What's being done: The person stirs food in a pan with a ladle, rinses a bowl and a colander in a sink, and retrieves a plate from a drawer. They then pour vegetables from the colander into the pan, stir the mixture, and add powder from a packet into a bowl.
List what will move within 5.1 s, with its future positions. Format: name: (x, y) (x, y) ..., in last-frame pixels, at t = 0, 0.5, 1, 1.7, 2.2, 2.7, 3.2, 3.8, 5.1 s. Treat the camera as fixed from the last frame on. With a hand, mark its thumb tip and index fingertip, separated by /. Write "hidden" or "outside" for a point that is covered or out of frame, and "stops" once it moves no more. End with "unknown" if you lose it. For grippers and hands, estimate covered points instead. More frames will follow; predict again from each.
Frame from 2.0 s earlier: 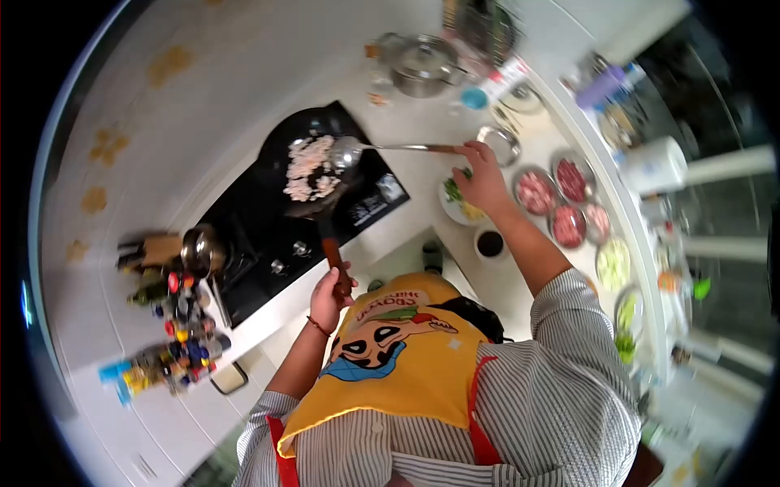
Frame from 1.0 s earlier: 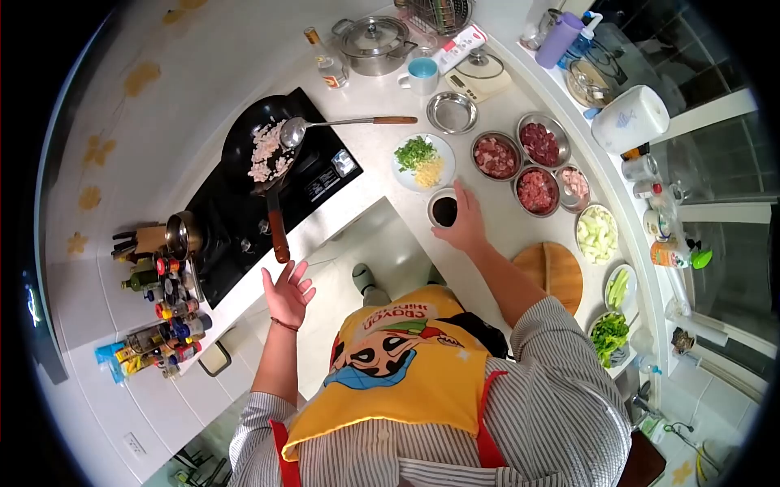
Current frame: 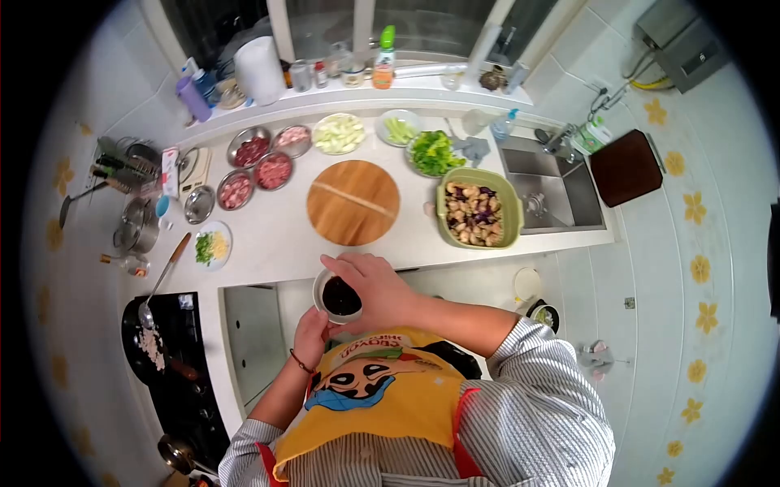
small white bowl of dark sauce: (340, 295) (481, 260) (527, 206) (555, 179) (558, 178) (560, 174) (558, 185) (531, 220) (236, 232)
left hand: (321, 306)/(337, 298) (468, 276)/(473, 271) (523, 210)/(520, 202) (555, 180)/(550, 176) (557, 178)/(552, 174) (560, 173)/(555, 170) (557, 186)/(553, 181) (530, 229)/(513, 217) (349, 434)/(355, 436)
right hand: (345, 327)/(330, 261) (512, 243)/(506, 204) (601, 162)/(605, 164) (587, 130)/(584, 126) (589, 129)/(585, 126) (588, 130)/(584, 127) (585, 170)/(585, 156) (548, 234)/(527, 196) (233, 240)/(211, 217)

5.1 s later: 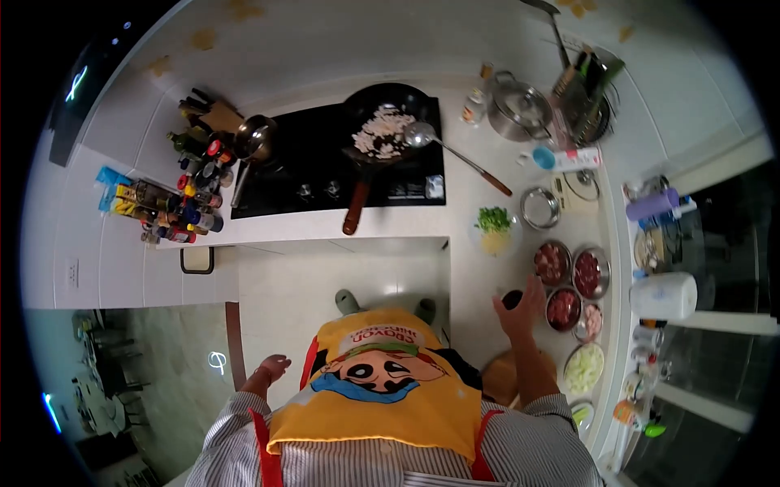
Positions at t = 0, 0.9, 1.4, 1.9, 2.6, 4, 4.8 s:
steel ladle with wooden handle: (455, 153) (408, 112) (389, 120) (380, 122) (379, 122) (403, 117) (406, 108)
left hand: (291, 360)/(288, 358) (353, 206)/(361, 214) (360, 214)/(363, 219) (358, 211)/(363, 218) (355, 212)/(359, 219) (359, 213)/(365, 226) (361, 211)/(369, 224)
right hand: (503, 295)/(534, 273) (433, 134)/(431, 119) (426, 132)/(415, 120) (417, 127)/(406, 117) (411, 128)/(401, 119) (426, 127)/(427, 126) (426, 136)/(422, 117)

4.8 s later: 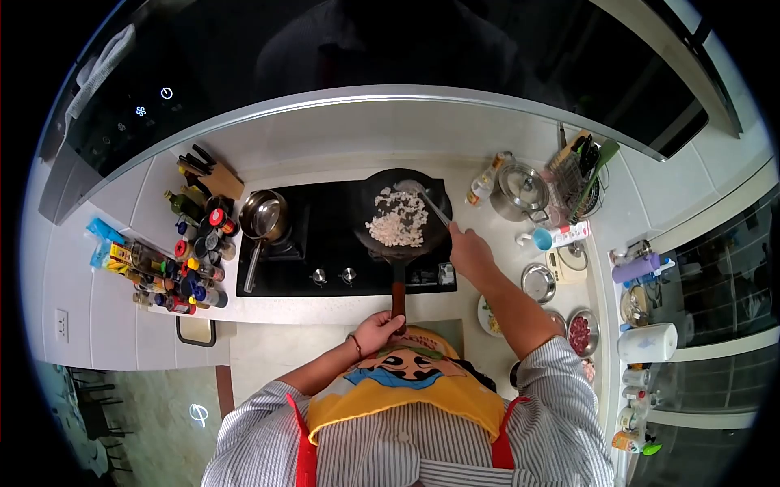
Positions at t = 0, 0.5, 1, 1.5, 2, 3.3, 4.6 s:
steel ladle with wooden handle: (433, 207) (416, 233) (436, 231) (431, 215) (419, 233) (434, 217) (430, 232)
right hand: (459, 244)/(454, 224) (456, 260)/(448, 244) (478, 251)/(471, 248) (459, 243)/(453, 232) (463, 257)/(454, 244) (464, 247)/(459, 234) (474, 258)/(463, 245)

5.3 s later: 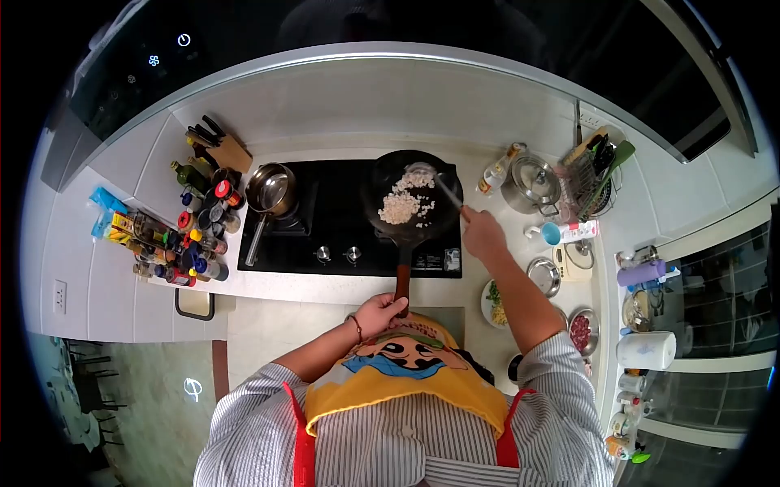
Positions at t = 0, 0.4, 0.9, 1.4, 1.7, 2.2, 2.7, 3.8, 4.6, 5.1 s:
steel ladle with wooden handle: (445, 191) (433, 218) (440, 207) (432, 198) (436, 214) (431, 197) (430, 206) (427, 197) (437, 184) (419, 204)
black wok with wooden handle: (411, 198) (410, 198) (407, 196) (406, 193) (406, 193) (406, 192) (405, 188) (399, 191) (403, 189) (384, 194)
left hand: (406, 300)/(409, 309) (404, 300)/(408, 309) (399, 293)/(405, 303) (350, 260)/(345, 245) (346, 254)/(350, 247) (409, 287)/(416, 290) (408, 285)/(415, 292) (404, 306)/(405, 302) (365, 258)/(353, 256) (396, 301)/(394, 305)
right hand: (470, 225)/(465, 214) (472, 244)/(460, 230) (471, 240)/(464, 224) (463, 230)/(456, 217) (484, 241)/(472, 228) (464, 226)/(455, 213) (483, 238)/(468, 221) (466, 228)/(458, 211) (462, 223)/(458, 205) (467, 233)/(453, 217)

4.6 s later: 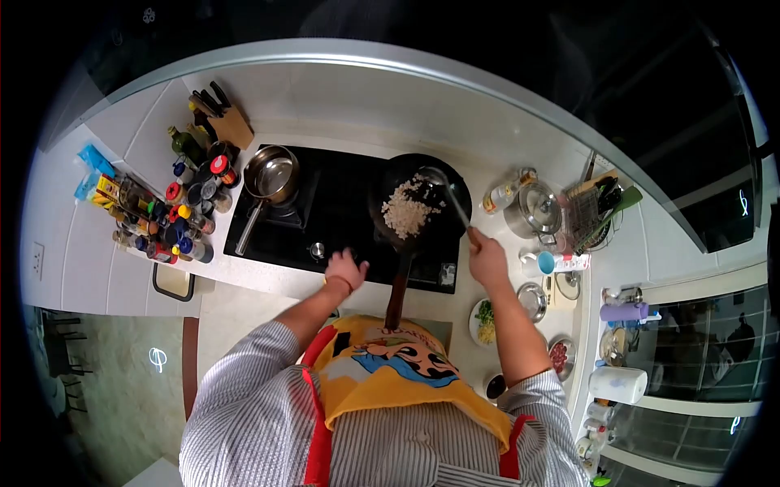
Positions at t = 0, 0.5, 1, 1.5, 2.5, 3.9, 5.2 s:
steel ladle with wooden handle: (455, 203) (436, 222) (422, 241) (430, 233) (450, 231) (472, 249) (473, 206)
black wok with wooden handle: (419, 202) (404, 207) (381, 220) (377, 222) (421, 214) (439, 211) (441, 213)
left hand: (364, 263)/(351, 259) (398, 318)/(393, 320) (391, 330)/(392, 322) (393, 338)/(393, 330) (409, 318)/(412, 322) stops
right hand: (473, 247)/(472, 228) (480, 260)/(469, 242) (476, 266)/(464, 247) (483, 262)/(472, 243) (493, 263)/(484, 249) (505, 276)/(493, 263) (505, 241)/(496, 227)

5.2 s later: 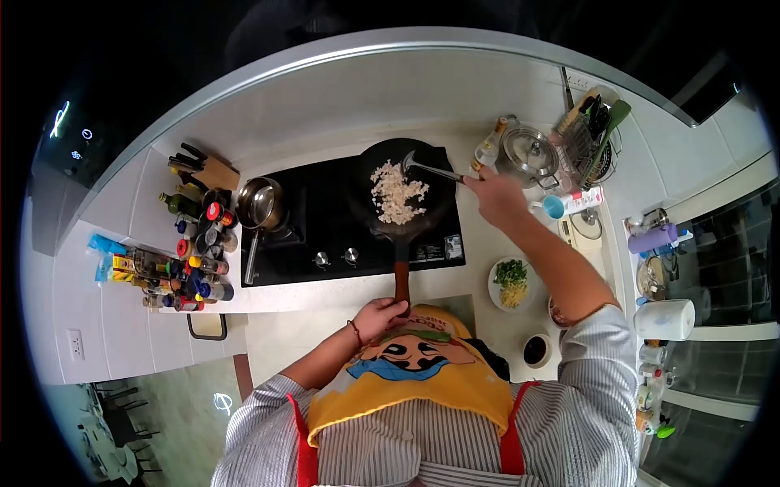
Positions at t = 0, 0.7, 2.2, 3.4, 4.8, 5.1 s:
steel ladle with wooden handle: (436, 172) (414, 203) (406, 213) (473, 204) stops
black wok with wooden handle: (401, 189) (401, 189) (400, 190) (405, 185) (413, 183) (420, 184)
right hand: (481, 196)/(468, 184) (460, 228)/(448, 216) (439, 217)/(440, 222) (519, 226)/(519, 216) (514, 231)/(513, 222) (511, 231)/(516, 217)

